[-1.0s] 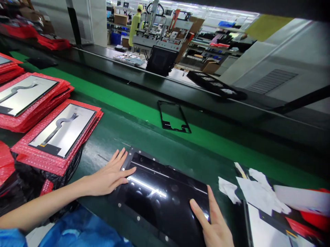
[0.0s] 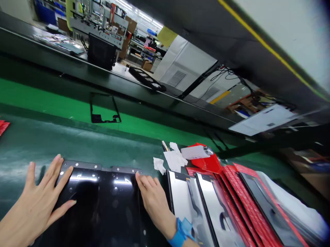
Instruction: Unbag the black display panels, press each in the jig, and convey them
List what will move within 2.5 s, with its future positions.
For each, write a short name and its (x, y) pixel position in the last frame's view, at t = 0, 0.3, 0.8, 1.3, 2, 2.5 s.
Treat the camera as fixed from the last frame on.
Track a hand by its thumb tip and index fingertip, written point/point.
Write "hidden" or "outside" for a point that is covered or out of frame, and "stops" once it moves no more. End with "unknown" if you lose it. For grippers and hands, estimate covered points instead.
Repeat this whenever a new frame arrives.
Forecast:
black glossy display panel: (95, 209) (95, 211) (93, 207) (91, 209) (95, 223) (79, 217)
left hand: (74, 194)/(74, 166) (74, 195)/(74, 165) (46, 233)/(59, 194) (50, 235)/(57, 194) (56, 242)/(53, 199) (24, 237)/(48, 178)
right hand: (143, 186)/(133, 174) (139, 183)/(130, 171) (137, 239)/(140, 189) (139, 188)/(136, 174) (114, 179)/(105, 168) (114, 146)/(115, 133)

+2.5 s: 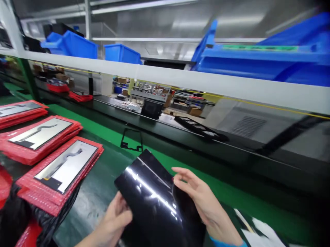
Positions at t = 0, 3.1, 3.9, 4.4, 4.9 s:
black glossy display panel: (160, 206) (96, 125) stops
black glossy display panel: hidden outside (157, 237) (157, 246) outside
left hand: (126, 209)/(130, 184) (119, 239)/(131, 211) (120, 228)/(130, 202) (117, 207)/(126, 194) (117, 231)/(129, 207)
right hand: (174, 178)/(172, 170) outside/(216, 244) (194, 244)/(202, 230) (187, 236)/(202, 229) (187, 241)/(205, 236)

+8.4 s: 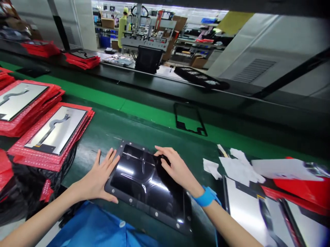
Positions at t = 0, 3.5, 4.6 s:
black glossy display panel: (148, 182) (92, 87) (92, 87)
black glossy display panel: (250, 213) (162, 184) (147, 174)
left hand: (118, 200)/(120, 155) (116, 162)/(124, 150) (118, 166)/(125, 151)
right hand: (164, 158)/(155, 147) (203, 184)/(214, 170) (181, 171)/(193, 163)

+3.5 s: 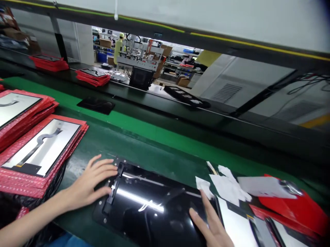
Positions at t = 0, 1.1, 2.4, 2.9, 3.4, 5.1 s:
black glossy display panel: (157, 209) (142, 199) (143, 198) (143, 196) (140, 201) (139, 117)
black glossy display panel: (242, 226) (242, 226) (242, 226) (242, 226) (242, 226) outside
left hand: (109, 185)/(118, 171) (110, 189)/(119, 171) (122, 182)/(125, 161) (121, 182)/(127, 160) (104, 202)/(115, 181) (128, 105)/(123, 102)
right hand: (197, 208)/(206, 191) (175, 194)/(185, 183) (176, 185)/(180, 182) (172, 186)/(180, 180) outside/(184, 206) outside

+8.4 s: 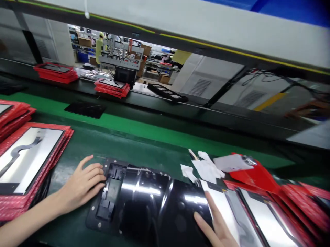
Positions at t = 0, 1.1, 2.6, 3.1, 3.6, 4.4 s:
black glossy display panel: (165, 211) (137, 200) (134, 192) (131, 199) (128, 196) (133, 201)
left hand: (100, 181)/(106, 180) (103, 190)/(111, 172) (115, 187)/(117, 162) (102, 199)/(110, 175) unknown
right hand: (200, 212)/(207, 192) (164, 187)/(172, 176) (164, 181)/(168, 174) (173, 213)/(174, 190) (170, 226)/(175, 194) (145, 178)/(137, 165)

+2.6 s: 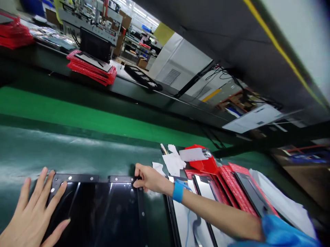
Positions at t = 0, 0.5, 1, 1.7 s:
black glossy display panel: (95, 214) (91, 225) (88, 218) (92, 231)
left hand: (69, 213)/(69, 180) (44, 240)/(57, 203) unknown
right hand: (134, 185)/(138, 176) (141, 225)/(143, 193) (136, 238)/(144, 198) (110, 191)/(101, 178)

